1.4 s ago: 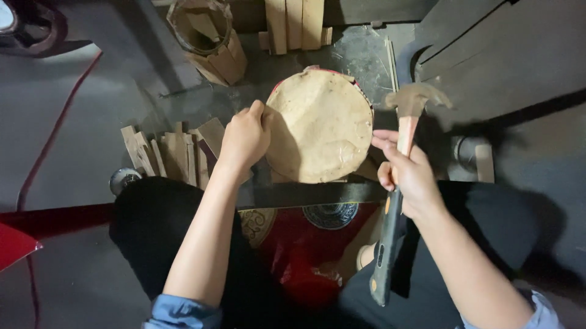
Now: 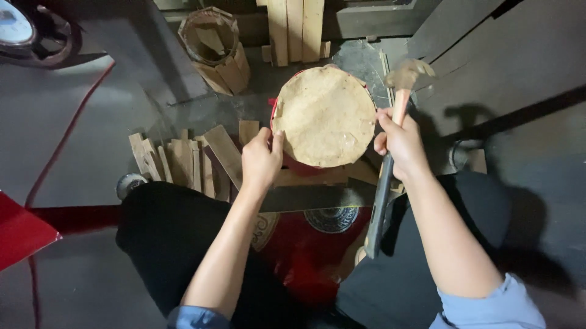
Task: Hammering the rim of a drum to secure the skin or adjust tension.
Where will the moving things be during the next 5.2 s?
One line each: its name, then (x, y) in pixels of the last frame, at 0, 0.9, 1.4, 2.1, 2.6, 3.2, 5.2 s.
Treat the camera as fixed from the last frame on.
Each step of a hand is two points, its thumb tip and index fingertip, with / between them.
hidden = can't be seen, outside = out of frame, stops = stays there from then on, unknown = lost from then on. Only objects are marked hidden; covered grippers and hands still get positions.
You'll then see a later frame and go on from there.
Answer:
red drum with tan skin: (324, 119) (316, 130) (315, 127) (317, 126) (315, 124) (316, 122) (324, 121)
claw hammer: (391, 146) (393, 206) (356, 238) (352, 238) (359, 237) (351, 235) (363, 239)
left hand: (281, 132)/(276, 145) (280, 135)/(264, 144) (289, 152)/(260, 149) (292, 155)/(264, 161) (291, 153)/(269, 162) (290, 153)/(271, 162) unknown
right hand: (382, 114)/(378, 113) (389, 170)/(377, 172) (354, 208)/(333, 222) (349, 206)/(332, 223) (362, 201)/(338, 216) (350, 201)/(332, 219) (343, 208)/(340, 215)

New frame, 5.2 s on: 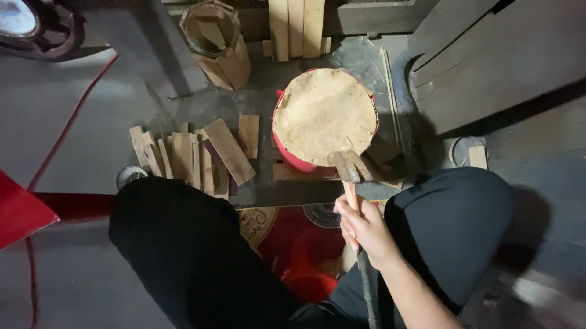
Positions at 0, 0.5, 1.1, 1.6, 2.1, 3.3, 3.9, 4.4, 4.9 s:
claw hammer: (359, 233) (356, 233) (361, 248) (363, 225) (352, 226) (349, 225) (378, 215) (414, 130) (390, 131)
right hand: (340, 202)/(337, 209) (339, 205)/(335, 211) (346, 195)/(345, 212) (370, 196)/(348, 207) (351, 199)/(335, 212) (347, 193)/(331, 207) (367, 186)/(360, 190) (405, 84)/(406, 88) (375, 88)/(377, 94)

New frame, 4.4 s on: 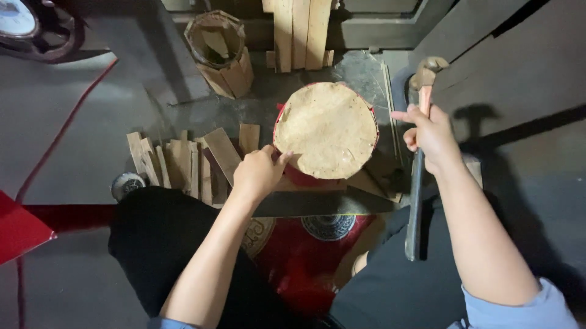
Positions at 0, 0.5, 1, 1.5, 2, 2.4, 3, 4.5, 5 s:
claw hammer: (420, 149) (395, 148) (396, 157) (389, 196) (392, 195) (391, 197) (387, 201) (368, 250) (374, 245)
left hand: (288, 153)/(275, 158) (290, 151)/(275, 163) (283, 139)/(269, 142) (274, 118)/(262, 121) (279, 116)/(267, 118) (283, 118)/(270, 115) (286, 157)/(267, 144) (301, 179)/(300, 188) (308, 178)/(300, 193)
right hand: (413, 103)/(412, 107) (381, 105)/(382, 110) (385, 117)/(384, 120) (380, 154)/(378, 155) (379, 155)/(378, 158) (377, 153)/(377, 158) (366, 157)/(368, 162) (365, 214)/(352, 230) (375, 206)/(357, 227)

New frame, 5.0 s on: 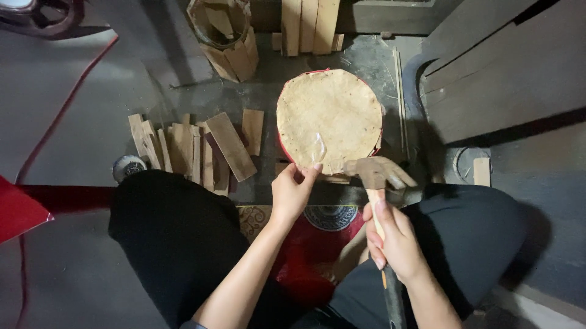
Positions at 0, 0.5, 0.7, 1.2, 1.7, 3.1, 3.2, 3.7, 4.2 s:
claw hammer: (383, 239) (383, 234) (400, 228) (388, 237) (380, 239) (380, 245) (375, 246) (377, 240) (430, 195)
right hand: (386, 200)/(365, 220) (376, 194)/(364, 216) (396, 189)/(380, 209) (379, 193)/(367, 214) (373, 194)/(360, 216) (369, 203)/(359, 222) (362, 202)/(354, 224) (369, 197)/(358, 221) (414, 137)/(414, 167)

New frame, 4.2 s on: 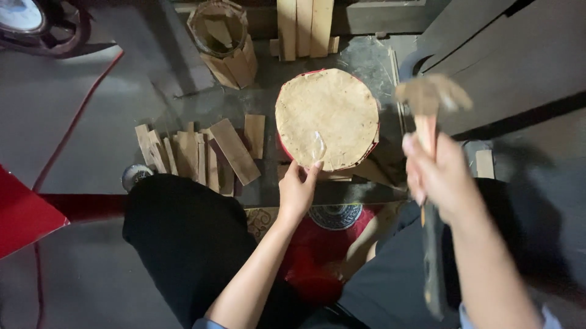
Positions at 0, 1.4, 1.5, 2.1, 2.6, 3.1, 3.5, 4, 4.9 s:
claw hammer: (428, 187) (401, 148) (406, 157) (409, 167) (406, 150) (398, 151) (398, 150) (399, 152) (385, 252)
left hand: (321, 163)/(311, 173) (303, 149)/(297, 159) (297, 138)/(290, 149) (281, 125)/(269, 136) (337, 150)/(309, 133) (371, 171)/(345, 126) (299, 138)/(275, 131) (296, 128)/(282, 121) (297, 140)/(271, 122)
right hand: (410, 132)/(412, 161) (382, 111)/(392, 115) (387, 120)/(398, 123) (387, 132)/(398, 135) (386, 118)/(393, 120) (375, 122)/(390, 123) (377, 120)/(387, 121) (380, 126)/(388, 125) (386, 213)/(369, 235)

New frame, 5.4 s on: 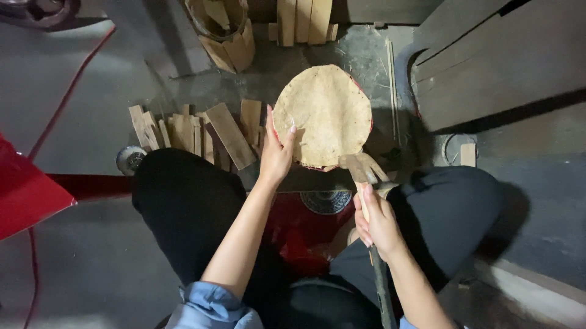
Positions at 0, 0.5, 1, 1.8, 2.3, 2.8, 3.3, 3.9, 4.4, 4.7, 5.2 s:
claw hammer: (371, 238) (378, 239) (374, 240) (370, 235) (374, 240) (374, 241) (375, 242) (375, 241) (372, 240) (371, 240) (402, 230)
right hand: (372, 186)/(356, 208) (373, 189)/(359, 210) (365, 191)/(356, 215) (359, 195)/(355, 214) (349, 190)/(348, 215) (349, 185)/(356, 191) (351, 191)/(356, 201) (351, 189)/(359, 202) (347, 188)/(351, 202) (346, 186)/(349, 201) (388, 171)/(399, 177)

